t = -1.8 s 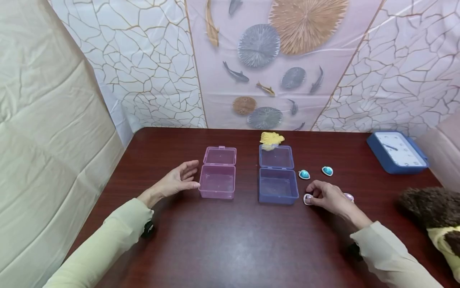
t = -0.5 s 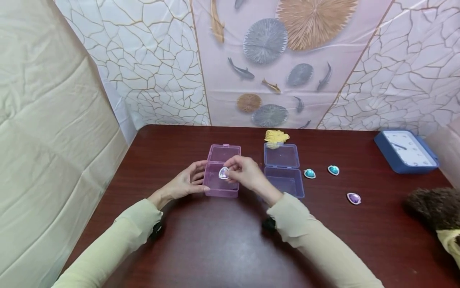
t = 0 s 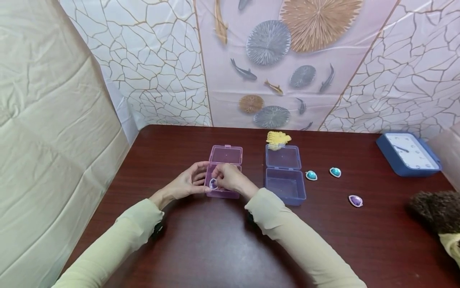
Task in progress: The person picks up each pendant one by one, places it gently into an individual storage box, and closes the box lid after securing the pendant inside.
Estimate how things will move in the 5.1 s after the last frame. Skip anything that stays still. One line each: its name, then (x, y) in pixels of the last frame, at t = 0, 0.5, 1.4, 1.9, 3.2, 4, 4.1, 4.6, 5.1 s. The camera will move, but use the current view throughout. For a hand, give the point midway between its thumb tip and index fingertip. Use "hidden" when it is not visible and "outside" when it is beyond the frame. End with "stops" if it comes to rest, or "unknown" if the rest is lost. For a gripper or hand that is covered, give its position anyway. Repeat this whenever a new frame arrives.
purple gem pendant: (356, 201) (356, 201) (356, 201) (356, 201) (345, 173) (220, 172) (218, 172) (214, 176) (213, 178)
right hand: (220, 181) (221, 185) (221, 177) (333, 169) (347, 169) (226, 170) (223, 171) (221, 172) (220, 175)

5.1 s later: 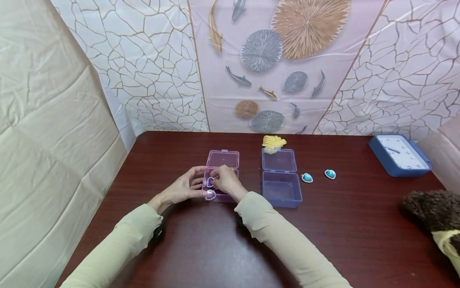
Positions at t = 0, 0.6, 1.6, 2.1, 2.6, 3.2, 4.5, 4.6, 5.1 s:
turquoise gem pendant: (307, 178) (307, 178) (307, 178) (307, 178) (306, 177) (306, 177) (276, 183) (272, 187) (268, 194)
left hand: (214, 181) (214, 180) (211, 179) (246, 178) (272, 185) stops
right hand: (217, 179) (217, 179) (274, 156) (313, 169) (310, 175) (310, 177) (282, 181) (278, 184) (275, 193)

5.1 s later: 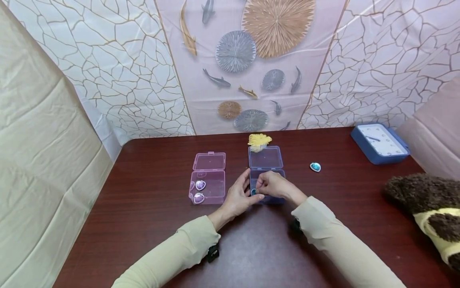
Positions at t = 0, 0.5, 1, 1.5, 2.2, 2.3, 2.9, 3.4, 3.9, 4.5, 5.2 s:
turquoise gem pendant: (315, 166) (315, 166) (315, 166) (315, 166) (316, 166) (316, 166) (308, 165) (275, 170) (260, 180) (255, 184) (255, 185)
right hand: (262, 190) (264, 191) (263, 192) (279, 168) (319, 165) (318, 165) (311, 162) (281, 167) (265, 178) (262, 181) (261, 182)

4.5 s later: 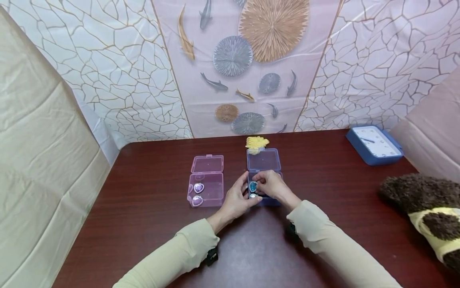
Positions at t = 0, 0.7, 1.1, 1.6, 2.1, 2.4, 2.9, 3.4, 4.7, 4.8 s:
blue translucent storage box: (266, 185) (266, 185) (266, 185) (266, 185) (266, 185) (267, 184) (267, 187) (267, 188) (269, 172) (269, 172)
turquoise gem pendant: (253, 186) (253, 187) (253, 187) (254, 187) (254, 187) (254, 187) (254, 187) (255, 188) (257, 173) (257, 173)
left hand: (258, 184) (258, 183) (258, 183) (258, 184) (259, 183) (259, 183) (259, 184) (259, 183) (263, 167) (260, 167)
right hand: (260, 183) (259, 184) (260, 184) (263, 184) (287, 161) (283, 161) (286, 170) (285, 176) (290, 159) (293, 156)

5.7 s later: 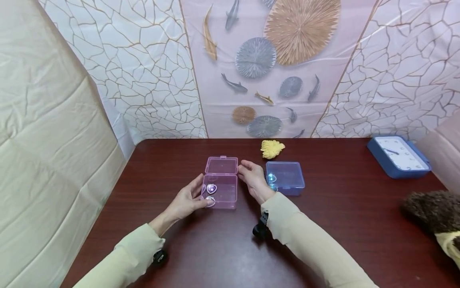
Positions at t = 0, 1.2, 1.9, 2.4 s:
pink translucent storage box: (219, 188) (221, 185) (224, 182) (226, 178)
purple gem pendant: (210, 202) (212, 196) (215, 193) (217, 190)
purple gem pendant: (211, 189) (212, 183) (215, 181) (218, 178)
left hand: (212, 187) (214, 182) (216, 177) (219, 174)
right hand: (245, 164) (242, 172) (244, 175) (246, 173)

